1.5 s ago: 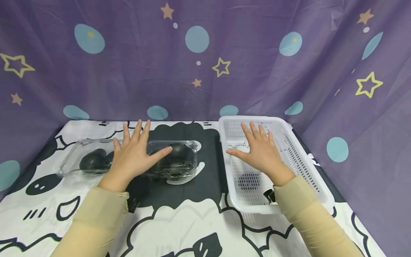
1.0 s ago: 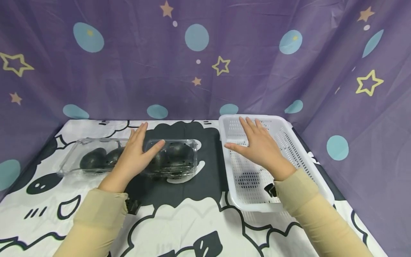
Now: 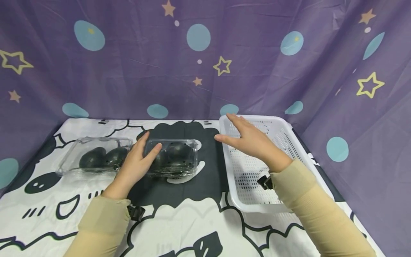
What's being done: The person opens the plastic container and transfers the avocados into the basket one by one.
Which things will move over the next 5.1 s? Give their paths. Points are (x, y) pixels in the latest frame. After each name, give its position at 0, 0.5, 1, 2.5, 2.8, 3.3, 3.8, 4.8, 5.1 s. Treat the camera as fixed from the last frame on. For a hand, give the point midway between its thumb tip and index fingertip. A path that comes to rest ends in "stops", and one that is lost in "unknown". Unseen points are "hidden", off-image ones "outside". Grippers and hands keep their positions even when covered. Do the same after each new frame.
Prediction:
clear plastic clamshell container: (172, 158) (172, 158) (172, 158) (172, 158) (172, 158) (172, 158) (171, 159) (163, 151) (162, 150)
right hand: (217, 124) (209, 123) (201, 120) (182, 126) (178, 128) (168, 133) (162, 142) (156, 162) (156, 164)

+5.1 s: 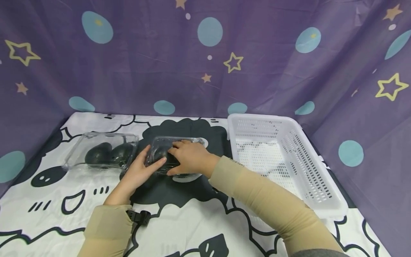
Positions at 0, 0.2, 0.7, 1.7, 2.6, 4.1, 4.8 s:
clear plastic clamshell container: (169, 148) (168, 148) (168, 148) (177, 147) (177, 145) (174, 144) (173, 146)
right hand: (163, 162) (163, 163) (161, 164) (154, 166) (155, 165) (160, 165) (166, 164)

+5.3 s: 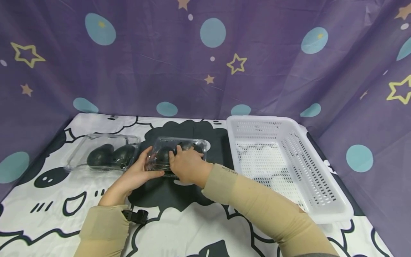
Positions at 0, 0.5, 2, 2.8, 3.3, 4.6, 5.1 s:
clear plastic clamshell container: (175, 148) (174, 148) (170, 155) (176, 154) (178, 151) (180, 147) (180, 146)
right hand: (167, 166) (167, 166) (170, 156) (177, 144) (184, 128) (199, 115) (199, 121)

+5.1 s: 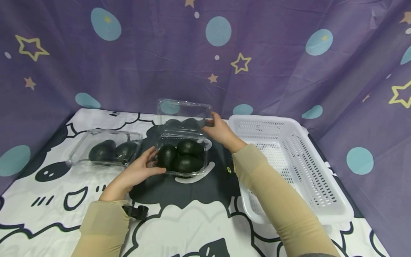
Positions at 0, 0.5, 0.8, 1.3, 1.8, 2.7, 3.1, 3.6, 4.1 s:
right hand: (202, 119) (202, 123) (200, 128) (199, 133) (198, 140) (198, 140) (197, 139) (195, 134) (186, 135)

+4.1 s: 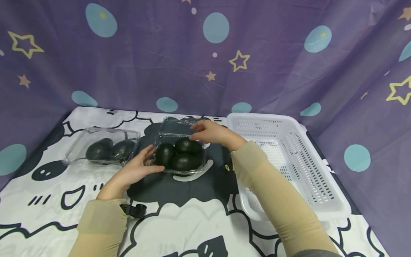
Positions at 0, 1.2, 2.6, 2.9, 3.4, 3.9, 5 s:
dark green avocado: (184, 162) (184, 162) (178, 164) (179, 163) (179, 161) (178, 156) (185, 139)
right hand: (184, 133) (171, 154) (172, 170) (173, 169) (171, 166) (167, 159) (178, 135)

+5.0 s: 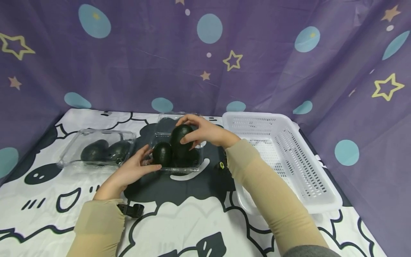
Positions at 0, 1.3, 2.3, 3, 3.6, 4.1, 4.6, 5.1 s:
dark green avocado: (182, 138) (206, 119) (236, 113) (247, 120) (249, 131) (248, 135) (246, 138) (245, 139)
right hand: (174, 134) (205, 110) (235, 104) (245, 112) (245, 123) (243, 128) (240, 132) (238, 133)

